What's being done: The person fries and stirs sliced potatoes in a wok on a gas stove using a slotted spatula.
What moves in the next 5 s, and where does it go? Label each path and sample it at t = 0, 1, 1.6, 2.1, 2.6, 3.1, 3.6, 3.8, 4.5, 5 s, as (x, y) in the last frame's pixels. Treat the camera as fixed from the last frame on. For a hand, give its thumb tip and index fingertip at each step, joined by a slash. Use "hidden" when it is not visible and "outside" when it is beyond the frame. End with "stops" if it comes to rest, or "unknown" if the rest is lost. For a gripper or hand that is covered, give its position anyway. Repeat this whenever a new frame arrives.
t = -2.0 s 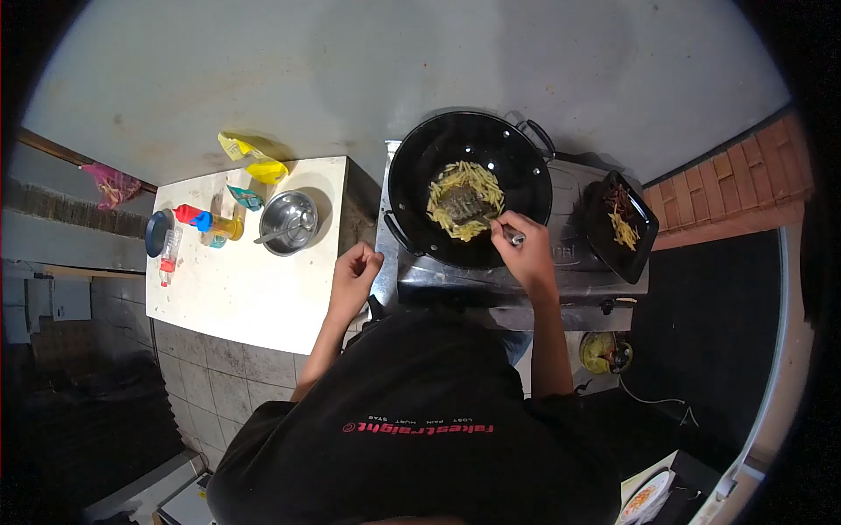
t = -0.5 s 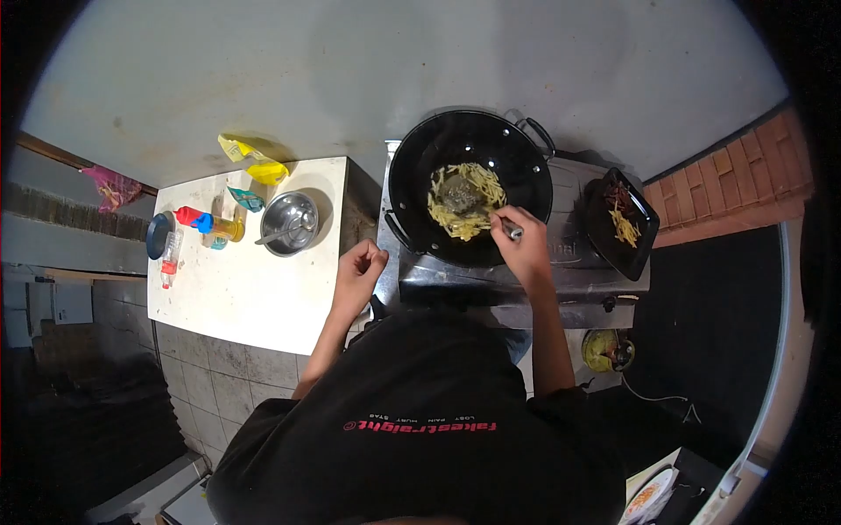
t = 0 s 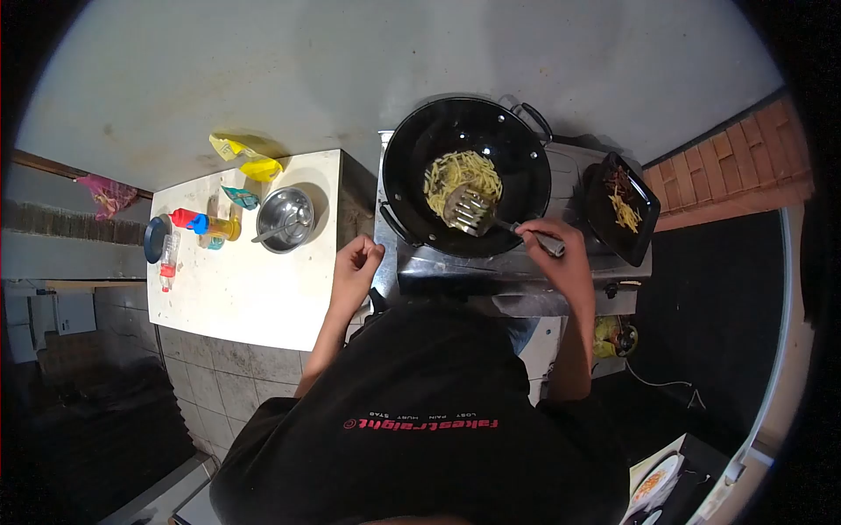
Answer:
metal slotted spatula: (497, 222) (485, 205) (478, 194) (479, 192) (484, 199) (475, 190) (478, 190) (477, 196) (490, 198) (485, 205)
right hand: (528, 236)/(526, 227) (506, 220)/(507, 217) (505, 202)/(508, 204) (504, 201)/(508, 205) (501, 206)/(505, 210) (500, 200)/(502, 204) (499, 202)/(500, 205) (501, 202)/(503, 207) (511, 205)/(512, 209) (509, 210)/(511, 215)

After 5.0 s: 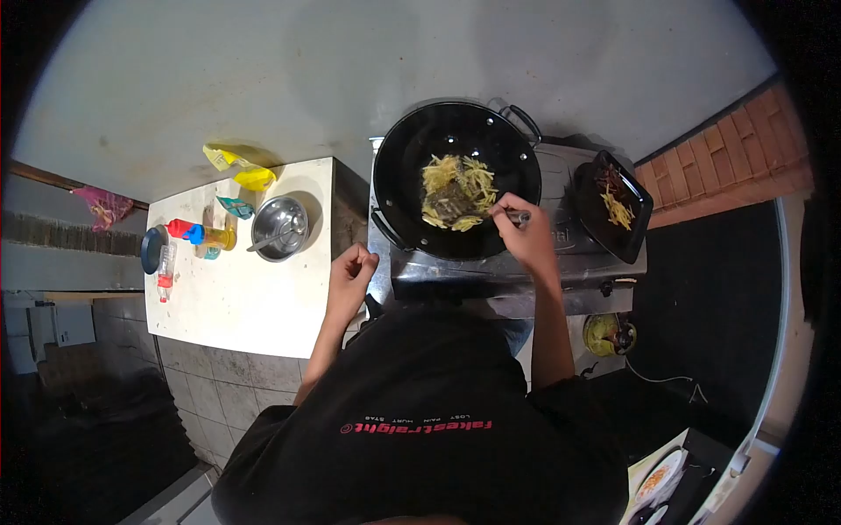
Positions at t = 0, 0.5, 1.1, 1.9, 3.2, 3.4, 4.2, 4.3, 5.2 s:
metal slotted spatula: (474, 207) (476, 199) (474, 204) (478, 195) (470, 206) (475, 211) (470, 186) (467, 184) (459, 188)
right hand: (498, 212)/(500, 216) (498, 204)/(500, 208) (501, 205)/(501, 208) (501, 202)/(502, 205) (497, 212)/(495, 215) (500, 214)/(497, 217) (497, 199)/(493, 200) (494, 197)/(491, 198) (483, 192)/(481, 194)

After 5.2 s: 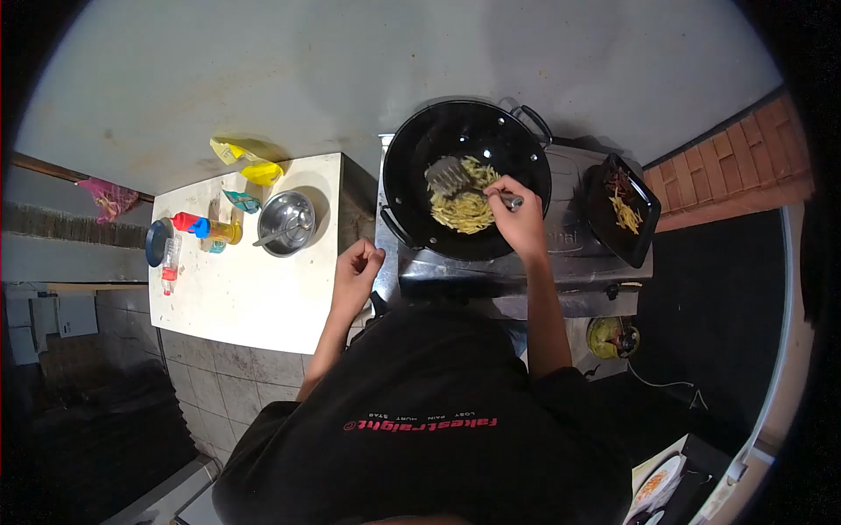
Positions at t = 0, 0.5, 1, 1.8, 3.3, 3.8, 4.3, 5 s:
metal slotted spatula: (470, 188) (500, 195) (485, 206) (506, 225) (488, 201) (484, 212) (486, 206) (488, 212)
right hand: (494, 192)/(492, 194) (520, 208)/(522, 211) (505, 215)/(504, 216) (542, 251)/(538, 242) (513, 209)/(511, 216) (527, 200)/(520, 214) (504, 216)/(510, 223) (507, 217)/(512, 225)

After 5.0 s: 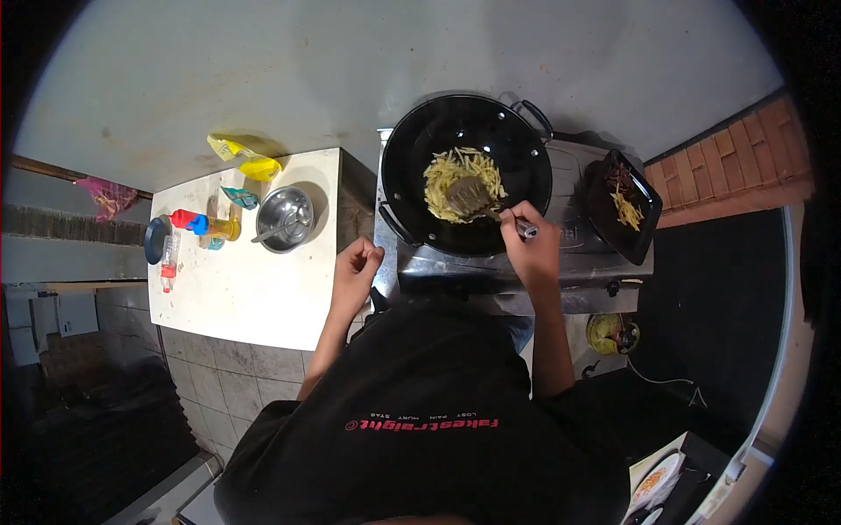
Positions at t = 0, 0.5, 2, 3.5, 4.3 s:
metal slotted spatula: (488, 209) (470, 211) (489, 200) (472, 191) (483, 191)
right hand: (507, 214)/(512, 221) (495, 223)/(499, 225) (506, 211)/(510, 216) (494, 199)/(496, 201) (509, 191)/(508, 197)

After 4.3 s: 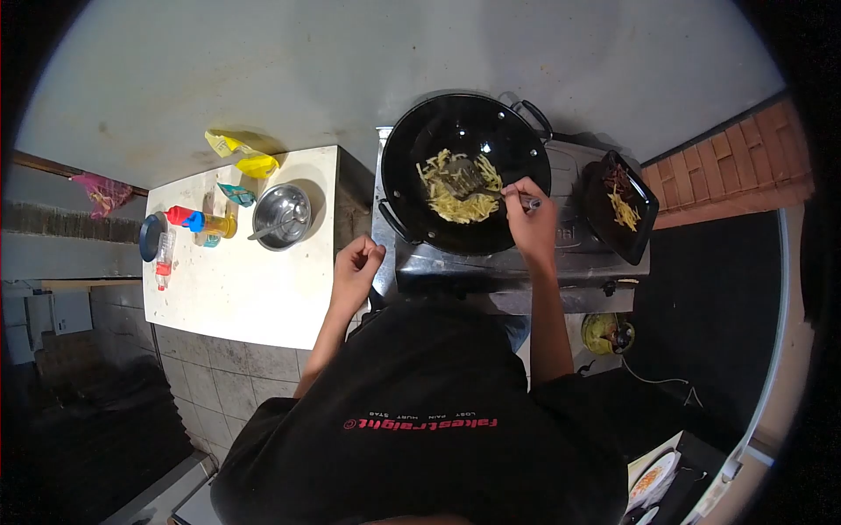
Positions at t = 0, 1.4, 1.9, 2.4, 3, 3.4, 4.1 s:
metal slotted spatula: (484, 189) (491, 185) (498, 191) (506, 177) (487, 197) (498, 187) (487, 195)
right hand: (509, 190)/(509, 196) (509, 191)/(514, 200) (513, 206)/(516, 210) (509, 223)/(506, 216) (502, 215)/(508, 221) (509, 219)/(514, 216) (512, 208)/(513, 215)

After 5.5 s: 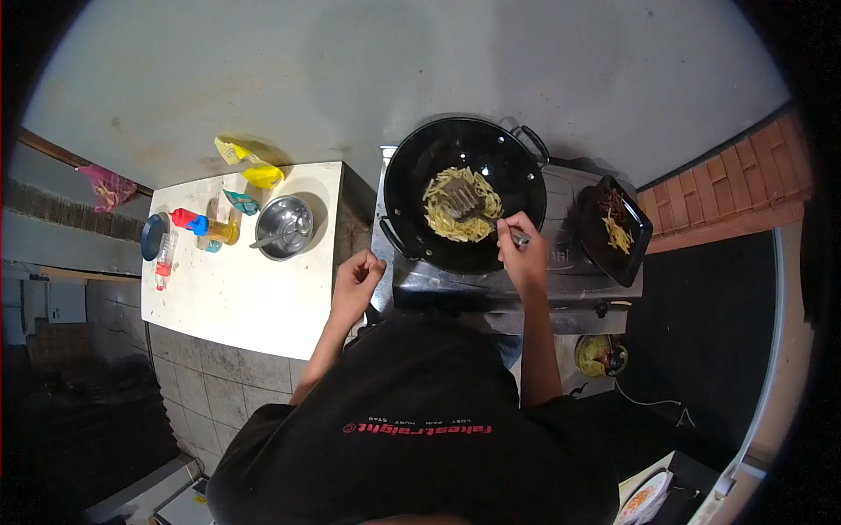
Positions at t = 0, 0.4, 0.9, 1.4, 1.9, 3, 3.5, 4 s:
metal slotted spatula: (481, 214) (480, 215) (477, 219) (478, 220) (476, 210) (489, 199) (476, 214) (474, 215)

